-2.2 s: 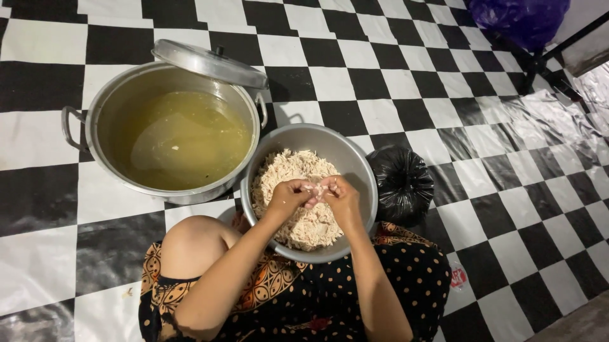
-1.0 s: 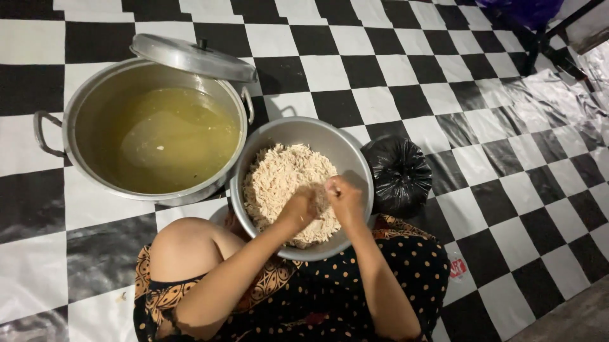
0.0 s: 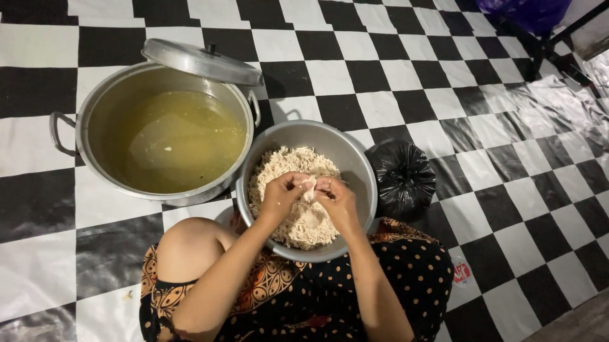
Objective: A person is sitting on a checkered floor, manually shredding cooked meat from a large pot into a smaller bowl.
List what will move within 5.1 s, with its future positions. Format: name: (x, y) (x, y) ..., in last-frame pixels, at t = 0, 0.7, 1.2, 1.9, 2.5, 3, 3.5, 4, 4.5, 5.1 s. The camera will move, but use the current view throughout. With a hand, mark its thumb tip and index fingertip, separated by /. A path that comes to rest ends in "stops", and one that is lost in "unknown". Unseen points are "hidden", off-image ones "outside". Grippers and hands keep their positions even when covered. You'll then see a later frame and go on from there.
left hand: (310, 188)/(307, 178) (308, 190)/(304, 167) (306, 188)/(300, 161) (305, 185)/(302, 173) (301, 187)/(303, 181) (303, 192)/(303, 174) (301, 193)/(307, 177) (303, 191)/(300, 169) (306, 193)/(302, 166) (300, 189)/(293, 158)
right hand: (317, 197)/(317, 183) (329, 189)/(320, 182) (314, 189)/(315, 182) (309, 191)/(310, 183) (318, 184)/(315, 178) (321, 187)/(315, 177) (310, 191)/(311, 183) (308, 191)/(309, 182) (315, 188)/(311, 180) (307, 194)/(311, 184)

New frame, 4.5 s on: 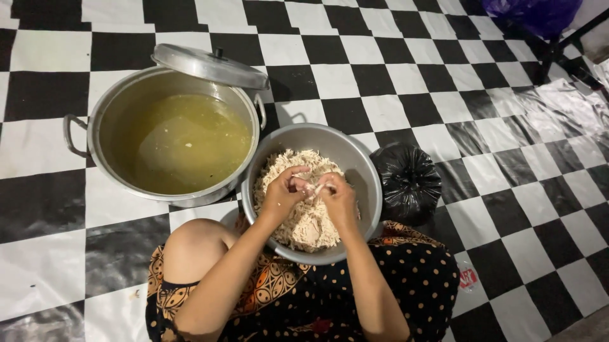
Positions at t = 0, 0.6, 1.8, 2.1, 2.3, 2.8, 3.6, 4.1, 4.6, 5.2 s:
piece of cooked chicken: hidden hidden hidden (311, 214) (315, 202) (317, 193) stops
left hand: (311, 194)/(308, 168) (305, 190)/(299, 159) (308, 222)/(320, 214) (309, 228)/(307, 227) (309, 207)/(312, 205) (315, 203)/(314, 199) (305, 199)/(309, 192) (308, 199)/(309, 193) (307, 197)/(309, 192) (312, 202)/(317, 185)
right hand: (320, 189)/(317, 181) (313, 195)/(317, 185) (338, 195)/(333, 188) (328, 214)/(327, 204) (321, 212)/(321, 204) (329, 198)/(328, 190) (317, 196)/(318, 188) (318, 194)/(320, 186) (329, 196)/(321, 187) (318, 200)/(315, 189)

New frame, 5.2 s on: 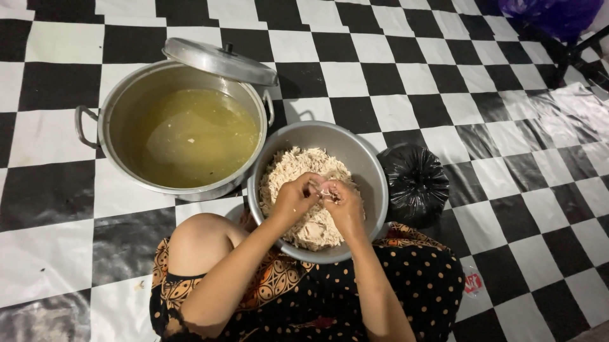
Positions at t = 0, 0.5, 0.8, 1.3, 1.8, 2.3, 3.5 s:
piece of cooked chicken: hidden hidden hidden (325, 201) (328, 195) (321, 186) (312, 178)
left hand: (318, 199)/(324, 183) (320, 204)/(323, 183) (308, 228)/(305, 219) (320, 216)/(317, 209) (320, 207)/(321, 199) (318, 193)/(317, 187) (316, 190)/(317, 167)
right hand: (324, 197)/(322, 186) (327, 201)/(323, 188) (340, 197)/(335, 189) (326, 207)/(326, 193) (332, 204)/(330, 184) (329, 198)/(329, 188) (328, 187)/(329, 183)

